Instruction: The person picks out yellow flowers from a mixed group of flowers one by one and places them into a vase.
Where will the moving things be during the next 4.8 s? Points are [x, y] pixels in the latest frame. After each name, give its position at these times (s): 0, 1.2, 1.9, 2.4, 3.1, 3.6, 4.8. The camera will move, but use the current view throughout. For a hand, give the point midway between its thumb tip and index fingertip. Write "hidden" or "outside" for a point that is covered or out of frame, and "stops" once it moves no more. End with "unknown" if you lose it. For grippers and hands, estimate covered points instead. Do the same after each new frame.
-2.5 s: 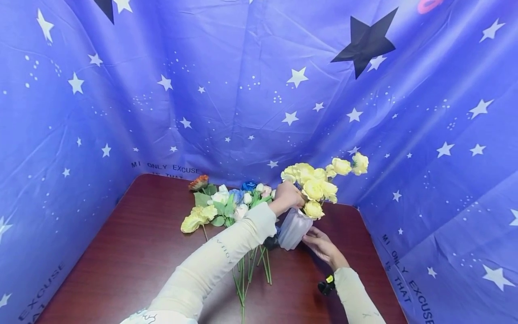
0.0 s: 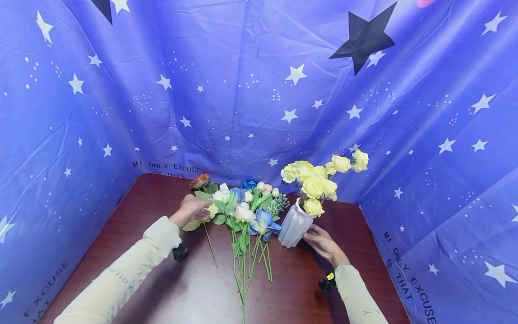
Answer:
yellow flower with broad petals: [202, 216] [200, 216] [200, 216] [199, 216] [201, 216] [204, 204] [229, 176]
left hand: [217, 205] [211, 231] [213, 233] [212, 233] [212, 234] [212, 224] [227, 197]

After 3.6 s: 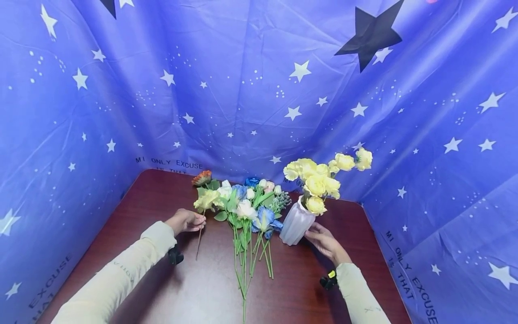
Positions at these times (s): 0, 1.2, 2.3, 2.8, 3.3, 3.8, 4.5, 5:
yellow flower with broad petals: [206, 201] [231, 173] [266, 149] [283, 146] [298, 149] [305, 155] [307, 163] [308, 168]
left hand: [214, 220] [230, 194] [270, 170] [288, 167] [302, 169] [308, 171] [309, 180] [309, 184]

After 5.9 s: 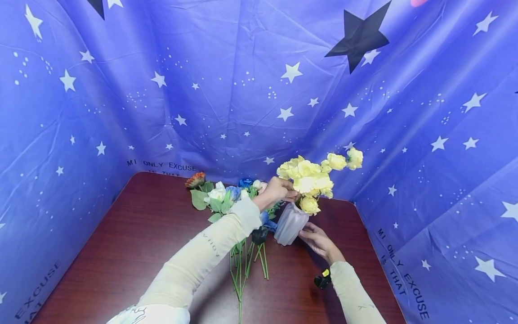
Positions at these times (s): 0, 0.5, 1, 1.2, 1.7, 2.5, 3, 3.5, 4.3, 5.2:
yellow flower with broad petals: [308, 177] [309, 177] [309, 177] [309, 178] [309, 177] [306, 177] [300, 178] stops
left hand: [304, 193] [305, 193] [304, 194] [304, 193] [303, 185] [297, 184] [296, 191] [295, 191] [292, 195] [277, 189]
right hand: [308, 230] [308, 230] [308, 230] [308, 230] [308, 230] [308, 230] [308, 230] [308, 230] [308, 230] [329, 212]

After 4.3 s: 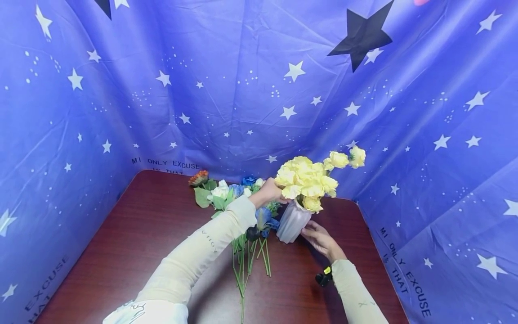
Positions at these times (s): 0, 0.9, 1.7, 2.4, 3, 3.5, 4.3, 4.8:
left hand: [294, 193] [279, 187] [226, 147] [223, 135] [228, 165] [235, 188] [237, 208] [237, 210]
right hand: [310, 228] [332, 210] [402, 166] [324, 132] [265, 171] [248, 198] [247, 213] [248, 214]

